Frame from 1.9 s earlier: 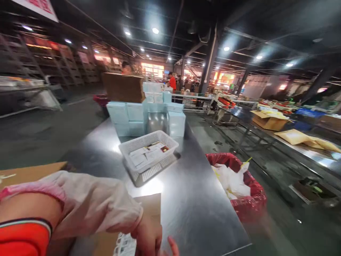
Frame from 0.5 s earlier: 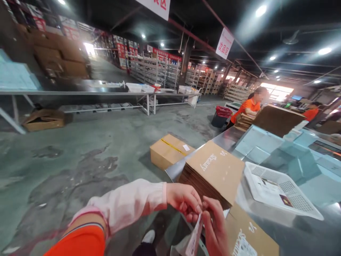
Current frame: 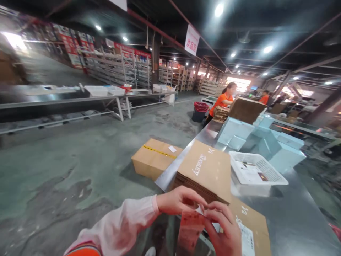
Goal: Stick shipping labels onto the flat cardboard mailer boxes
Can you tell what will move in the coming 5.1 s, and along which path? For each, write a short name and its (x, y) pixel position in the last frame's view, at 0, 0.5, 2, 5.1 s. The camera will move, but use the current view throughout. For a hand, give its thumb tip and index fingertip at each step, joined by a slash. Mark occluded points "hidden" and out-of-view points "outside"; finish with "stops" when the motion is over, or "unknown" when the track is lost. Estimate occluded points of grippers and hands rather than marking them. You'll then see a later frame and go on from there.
strip of shipping labels: (190, 231) (200, 207) (196, 222) hidden
flat cardboard mailer box: hidden hidden (222, 179) (264, 226)
white shipping label: (193, 217) (207, 171) (262, 252) hidden
left hand: (198, 215)/(206, 207) (196, 199)/(195, 199) (202, 175)/(198, 187) unknown
right hand: (205, 218)/(204, 219) (213, 159)/(216, 162) (254, 229)/(250, 212) (270, 242)/(275, 229)

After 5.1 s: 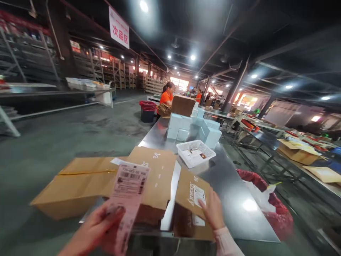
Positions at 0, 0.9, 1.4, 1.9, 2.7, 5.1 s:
strip of shipping labels: hidden (135, 217) (95, 220) (123, 193) (127, 235) hidden
flat cardboard mailer box: (193, 193) (171, 190) (171, 190) (171, 190) hidden hidden
flat cardboard mailer box: (152, 174) (152, 174) (152, 174) (155, 176) (164, 206) (164, 206)
flat cardboard mailer box: hidden hidden hidden hidden (140, 172) (197, 179)
white shipping label: hidden (136, 195) (157, 201) (179, 207) stops
white shipping label: hidden hidden (116, 191) (139, 154) (145, 200) (201, 182)
right hand: (198, 202)/(204, 190) (144, 179)/(145, 181) (131, 185)/(133, 171) (167, 180)/(173, 176) (134, 218)/(138, 203) (212, 195)/(219, 187)

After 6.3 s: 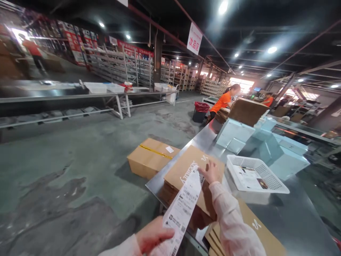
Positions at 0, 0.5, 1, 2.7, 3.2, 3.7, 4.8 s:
strip of shipping labels: (178, 217) (169, 198) (188, 187) (167, 201) (197, 184) (194, 253) (170, 231)
flat cardboard mailer box: (194, 174) (194, 174) (246, 205) (247, 234) (247, 234) hidden hidden
flat cardboard mailer box: hidden hidden (202, 181) (202, 181) (233, 196) (251, 236) (251, 236)
white shipping label: (192, 186) outside outside outside outside hidden hidden
white shipping label: hidden (184, 160) (197, 160) (249, 253) stops
white shipping label: hidden hidden hidden (183, 164) (210, 162) (212, 224) (190, 183)
left hand: (175, 235)/(181, 230) (179, 167)/(180, 167) (190, 179)/(192, 178) (178, 177)/(177, 182) (198, 178)/(200, 183) (203, 233)/(202, 224) (164, 245)/(167, 242)
right hand: (199, 166)/(205, 161) (198, 209)/(199, 196) (283, 248)/(283, 240) (195, 214)/(194, 195) (264, 237)/(266, 225) (206, 240)/(202, 224) (186, 179)/(190, 167)

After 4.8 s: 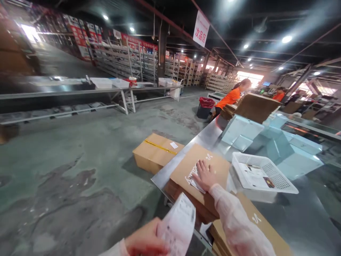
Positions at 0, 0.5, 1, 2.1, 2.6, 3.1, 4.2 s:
strip of shipping labels: (177, 228) (180, 194) (203, 209) (186, 210) (174, 196) (185, 195) (187, 233)
flat cardboard mailer box: (201, 174) (229, 204) (271, 250) (254, 219) (254, 219) (254, 219) hidden
flat cardboard mailer box: hidden hidden (204, 177) (204, 177) (204, 177) hidden (269, 253)
white shipping label: (196, 181) (268, 251) (268, 251) (268, 251) (268, 251) (268, 251) hidden
white shipping label: hidden hidden hidden hidden (185, 173) (192, 163) (197, 214)
left hand: (171, 241)/(174, 238) (189, 168)/(189, 167) (202, 214)/(202, 199) (192, 214)/(195, 207) (178, 191)/(181, 193) (198, 168)/(197, 170) (198, 203)/(190, 211)

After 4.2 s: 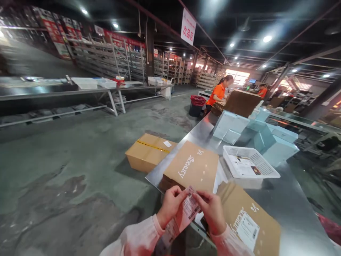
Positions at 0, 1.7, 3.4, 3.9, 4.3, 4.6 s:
strip of shipping labels: (180, 217) (203, 214) (175, 188) (200, 217) (191, 222) (187, 217)
flat cardboard mailer box: hidden (196, 170) hidden (258, 231) stops
white shipping label: (190, 201) (241, 222) (241, 222) hidden hidden hidden
white shipping label: hidden (209, 192) (251, 230) stops
white shipping label: hidden hidden hidden (201, 189) (198, 204) (197, 203)
left hand: (190, 190)/(183, 198) (203, 211)/(203, 208) (183, 163)/(183, 164) (207, 213)/(207, 209) (200, 203)/(198, 202) (196, 198)/(188, 204)
right hand: (192, 193)/(190, 193) (224, 233)/(225, 211) unknown

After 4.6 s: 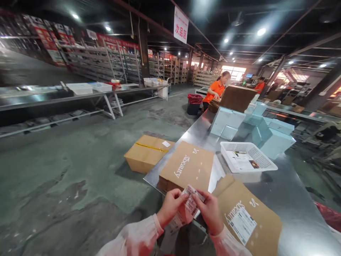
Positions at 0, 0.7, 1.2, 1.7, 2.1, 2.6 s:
strip of shipping labels: (182, 213) (167, 204) (172, 208) (178, 212) (183, 217) (178, 207)
flat cardboard mailer box: (188, 167) (188, 167) (193, 170) (210, 186) (242, 217) (242, 217)
white shipping label: (193, 200) (217, 211) (239, 221) stops
white shipping label: hidden (173, 186) (179, 190) (186, 195) (192, 199) (187, 178)
left hand: (190, 194)/(184, 201) (163, 212)/(168, 214) unknown
right hand: (193, 194)/(191, 192) (180, 173)/(183, 162) (203, 183)/(207, 179) unknown

